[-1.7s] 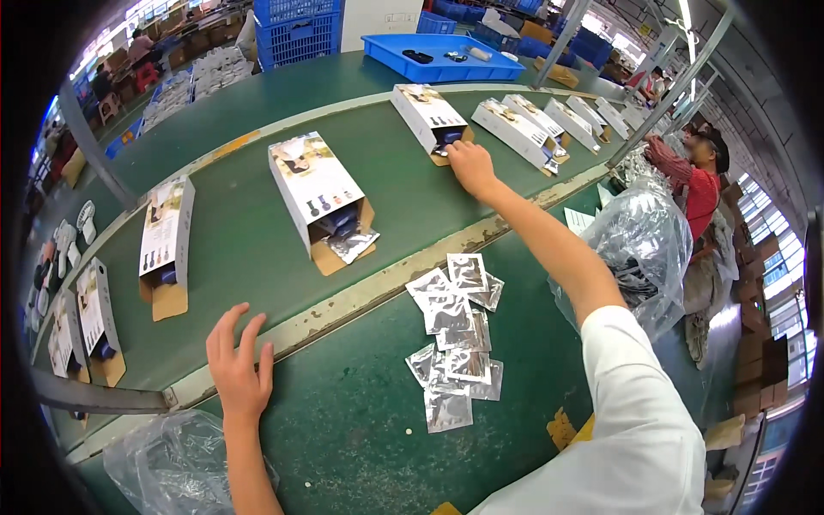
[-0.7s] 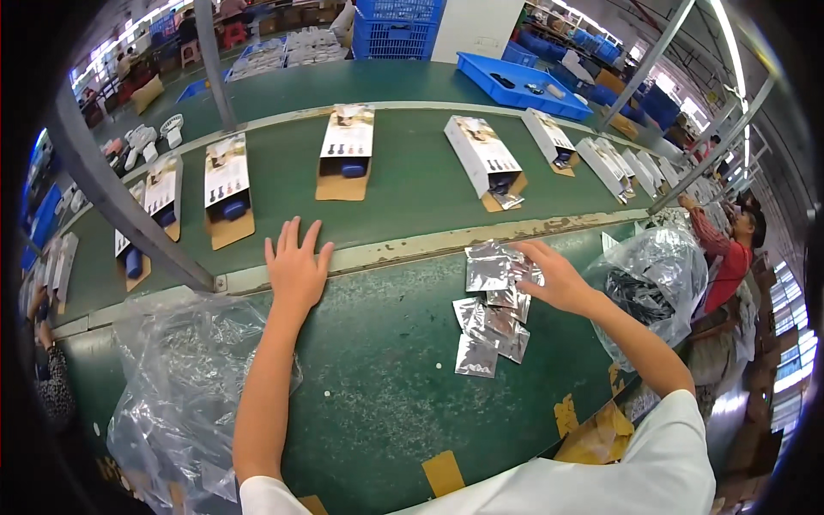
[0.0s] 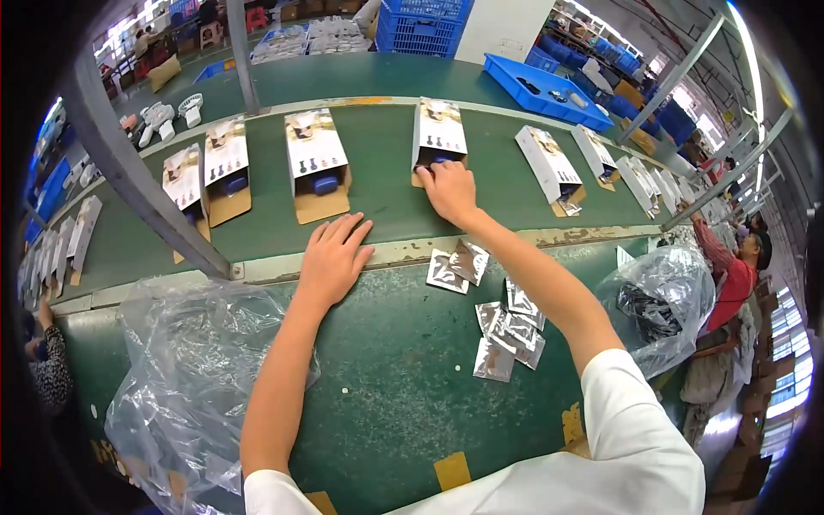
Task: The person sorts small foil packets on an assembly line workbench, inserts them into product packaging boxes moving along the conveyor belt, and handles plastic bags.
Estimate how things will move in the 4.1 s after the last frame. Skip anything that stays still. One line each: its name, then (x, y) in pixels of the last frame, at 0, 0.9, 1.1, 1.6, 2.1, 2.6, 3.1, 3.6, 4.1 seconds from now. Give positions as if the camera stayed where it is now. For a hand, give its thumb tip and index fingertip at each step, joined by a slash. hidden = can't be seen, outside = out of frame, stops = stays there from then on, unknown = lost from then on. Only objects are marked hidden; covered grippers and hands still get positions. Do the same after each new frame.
white product box with blue item: (184, 191) (184, 191) (184, 191) (168, 201) (179, 197) (179, 197) (152, 209) (136, 228) (156, 185)
silver foil packet: (469, 261) (338, 217) (302, 204) (176, 224) stops
silver foil packet: (445, 273) (445, 273) (445, 273) (445, 273) (228, 298) (233, 238) (242, 188) stops
silver foil packet: hidden (460, 287) (460, 287) (460, 287) (460, 287) (460, 287) (460, 287) (292, 337) (230, 278)
left hand: (366, 250)/(363, 224) (271, 243)/(264, 225) (252, 248)/(245, 229) (198, 253)/(188, 235) (160, 257)/(148, 243) (141, 267)/(137, 253) (137, 266)/(133, 251) (127, 264)/(119, 241) (146, 214)/(139, 182)
right hand: (409, 175)/(424, 179) (356, 249)/(365, 219) (314, 212)/(328, 205) (302, 335)/(295, 278) (247, 317)/(232, 301) (229, 200)/(235, 186) (200, 196)/(199, 187) (229, 350)/(230, 307) (198, 326)/(197, 316)

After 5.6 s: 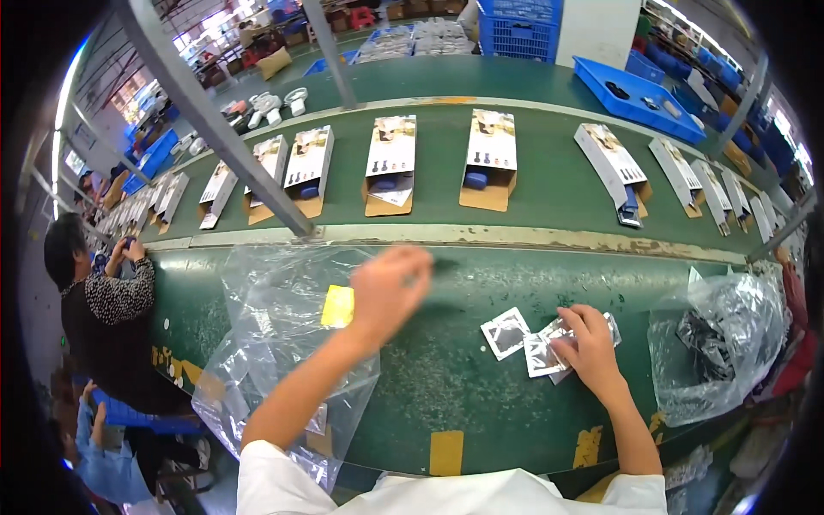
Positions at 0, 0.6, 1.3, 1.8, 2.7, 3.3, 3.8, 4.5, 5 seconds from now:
silver foil packet: (561, 332) (482, 250) (486, 185) (477, 195) (477, 195) (477, 195) hidden hidden hidden
silver foil packet: (505, 332) (505, 332) (342, 320) (302, 267) (246, 175) stops
silver foil packet: hidden hidden hidden (388, 330) (240, 253) (249, 173) stops
silver foil packet: hidden hidden (454, 363) (454, 363) (318, 330) (244, 284) (196, 197) (135, 196) (135, 196)
silver foil packet: hidden hidden hidden hidden (174, 317) (174, 317) (174, 317) (174, 320) (152, 296)
silver foil packet: hidden hidden hidden hidden hidden (277, 309) (277, 309) (225, 290) (185, 305)
left hand: (457, 312)/(463, 301) (403, 235)/(412, 208) (348, 344)/(363, 313) (282, 206)/(283, 195) (264, 378)/(266, 333) (228, 333)/(230, 321) (226, 209)/(230, 205) (188, 354)/(190, 324) (165, 312)/(162, 295)
right hand: (561, 353)/(568, 319) (498, 314)/(484, 296) (500, 204)/(506, 184) (391, 367)/(376, 326) (276, 293)/(266, 280) (290, 212)/(283, 185) (288, 321)/(291, 283) (240, 309)/(235, 271) (195, 312)/(185, 283)

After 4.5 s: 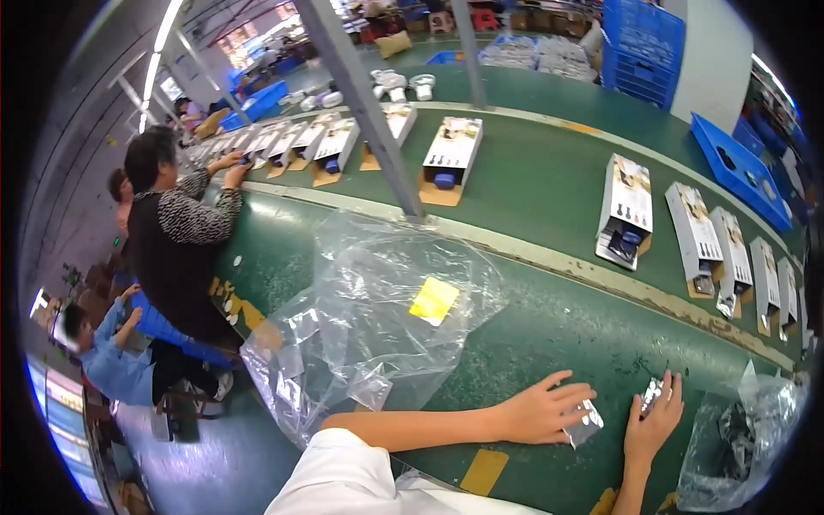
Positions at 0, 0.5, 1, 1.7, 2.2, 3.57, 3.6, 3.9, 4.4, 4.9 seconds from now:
clear plastic bag of foil packets: (740, 440) (740, 440) (740, 440) (740, 440) (740, 440) (740, 440) (740, 440) (651, 442) (629, 460) (629, 460)
silver foil packet: (583, 422) (533, 381) (447, 352) (410, 303) (386, 271) (447, 163) stops
silver foil packet: (651, 394) (594, 402) (535, 363) (538, 295) (477, 206) (537, 224) stops
silver foil packet: hidden hidden hidden (566, 404) (566, 404) (406, 344) (400, 341) (368, 312) (288, 222) (309, 160)
bunch of silver foil packets: hidden hidden hidden hidden hidden hidden hidden (588, 422) (340, 250) (361, 352)
left hand: (566, 452)/(594, 423) (527, 397)/(526, 373) (455, 356)/(469, 353) (396, 310)/(415, 299) (393, 292)/(407, 281) (360, 355)/(383, 334) (358, 353)/(380, 331) (345, 332)/(352, 310) (291, 233)/(293, 225) (314, 171)/(318, 163)
right hand: (646, 409)/(674, 382) (591, 407)/(606, 378) (538, 388)/(560, 361) (475, 323)/(488, 303) (476, 210)/(494, 199) (621, 440)/(649, 405) (617, 436)/(645, 402) (594, 447)/(604, 431) (332, 288)/(345, 270) (305, 248)/(312, 239)

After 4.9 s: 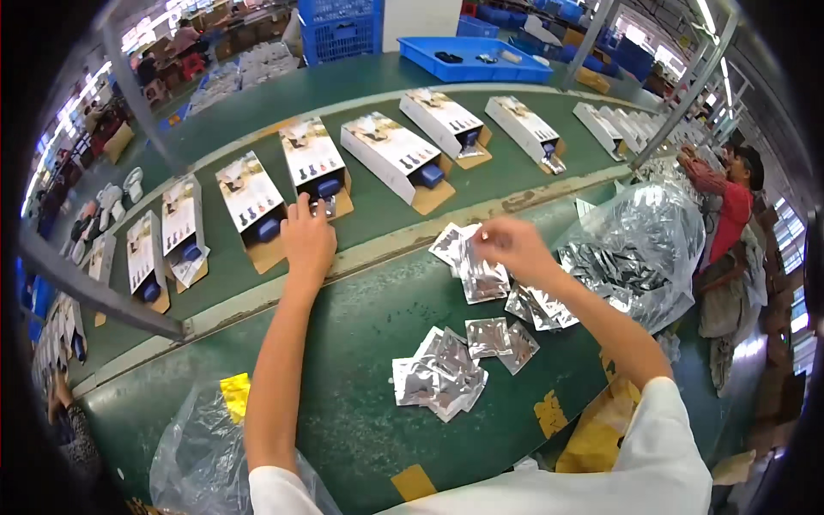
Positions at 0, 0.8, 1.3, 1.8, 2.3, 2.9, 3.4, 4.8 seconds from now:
silver foil packet: (479, 242) (457, 200) (457, 200) (457, 200) (457, 200) hidden hidden hidden
silver foil packet: (409, 381) (335, 385) (204, 261) (205, 275) stops
silver foil packet: (449, 243) (396, 287) (318, 271) (301, 245) (271, 263) (271, 263) (271, 263) hidden
silver foil packet: hidden hidden (382, 358) (382, 358) (326, 380) (198, 287) (282, 243) (282, 243)
silver foil packet: hidden hidden hidden hidden hidden hidden (187, 373) (144, 262)
silver foil packet: hidden hidden hidden hidden hidden hidden (109, 438) (101, 399)
left hand: (325, 222)/(325, 209) (325, 407)/(325, 384) (195, 288)/(192, 280) (217, 294)/(213, 272) (240, 447)/(232, 431) (222, 474)/(217, 449) (180, 440)/(175, 431) (170, 411)/(166, 383)
right hand: (481, 281)/(480, 268) (398, 296)/(399, 247) (358, 280)/(363, 275) (298, 260)/(308, 249) (312, 377)/(298, 356) (170, 303)/(165, 301) (215, 361)/(195, 329) (214, 408)/(201, 394)

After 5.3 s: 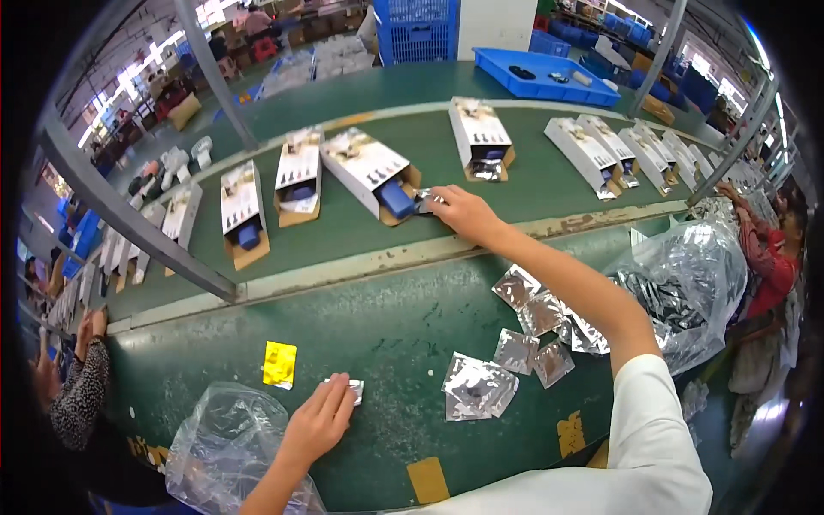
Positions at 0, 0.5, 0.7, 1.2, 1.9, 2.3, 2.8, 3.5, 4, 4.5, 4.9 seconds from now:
empty clear plastic bag: (232, 448) (232, 448) (232, 448) (232, 448) (232, 448) (232, 448) (232, 448) (145, 433) (158, 417) (116, 410) (116, 410)
silver foil packet: (350, 391) (254, 238) (249, 239) (248, 232) (245, 219) (245, 219) (245, 219) hidden hidden hidden hidden
silver foil packet: (516, 286) (431, 300) (396, 306) (417, 291) (292, 252) (280, 254) stops
silver foil packet: hidden hidden hidden (355, 379) (313, 369) (179, 278) (210, 259) (282, 221) stops
silver foil packet: hidden hidden hidden hidden hidden hidden hidden (265, 370) (265, 370) (250, 386) (215, 357)
silver foil packet: hidden hidden hidden hidden hidden hidden hidden hidden hidden (213, 413) (188, 401)
left hand: (358, 399)/(359, 382) (302, 242)/(300, 226) (295, 217)/(292, 221) (341, 396)/(348, 359) (279, 377)/(274, 373) (202, 326)/(201, 317) (197, 271)/(196, 256) (157, 429)/(142, 409) (136, 368)/(129, 347) (153, 393)/(148, 378) (184, 421)/(187, 413)
right hand: (436, 215)/(430, 205) (417, 283)/(402, 247) (421, 346)/(401, 304) (413, 346)/(400, 326) (303, 258)/(303, 256) (266, 344)/(257, 321) (283, 401)/(276, 374) (252, 411)/(230, 387) (244, 414)/(228, 397) (243, 411)/(226, 394) (226, 380)/(212, 369)

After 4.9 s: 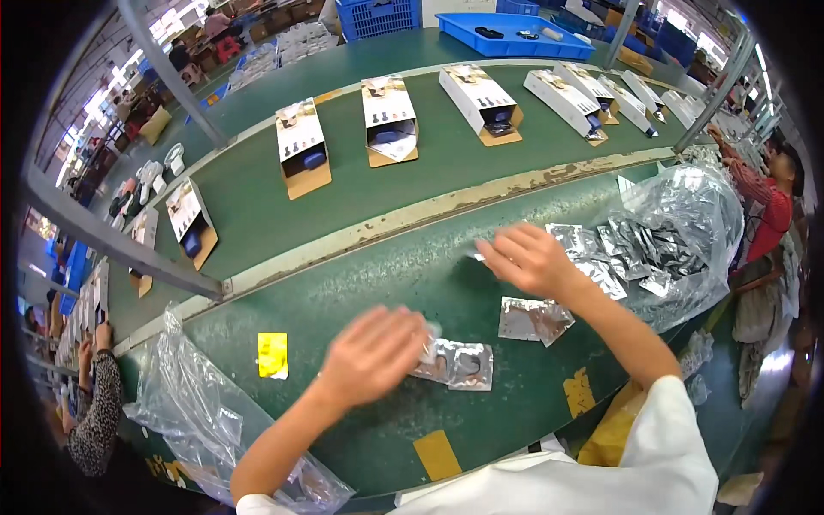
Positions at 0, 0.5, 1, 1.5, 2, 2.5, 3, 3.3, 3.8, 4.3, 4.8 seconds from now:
silver foil packet: (479, 254) (407, 131) (489, 125) (489, 125) (489, 125) (489, 125) (489, 125) hidden hidden hidden hidden
silver foil packet: (425, 335) (340, 161) (413, 143) (413, 143) (413, 143) (413, 143) (413, 143) (413, 143) hidden hidden hidden
silver foil packet: (434, 360) (434, 360) (434, 360) (428, 369) (189, 304) (172, 299) (157, 294) stops
silver foil packet: hidden (524, 248) (524, 248) (546, 269) (316, 276) (274, 233) (239, 254) stops
silver foil packet: hidden hidden hidden hidden hidden (451, 330) (390, 296) (406, 285) (400, 290) (351, 284) (337, 291)
silver foil packet: (520, 318) (520, 318) (520, 318) (520, 318) (520, 318) (520, 318) (520, 318) (520, 318) (431, 325) (373, 319) (348, 335)
left hand: (422, 368)/(436, 350) (353, 168)/(350, 156) (430, 293)/(432, 250) (419, 369)/(420, 337) (221, 317)/(213, 315) (194, 254)/(192, 252) (293, 315)/(283, 294) (391, 370)/(380, 327) (386, 353)/(375, 328) (341, 345)/(335, 320) (339, 341)/(325, 307)
right hand: (505, 275)/(499, 261) (429, 153)/(433, 152) (530, 214)/(524, 181) (559, 240)/(556, 231) (394, 252)/(390, 240) (300, 236)/(296, 215) (388, 276)/(376, 268) (418, 316)/(409, 292) (413, 313)/(401, 297) (376, 296)/(368, 285) (367, 307)/(359, 292)

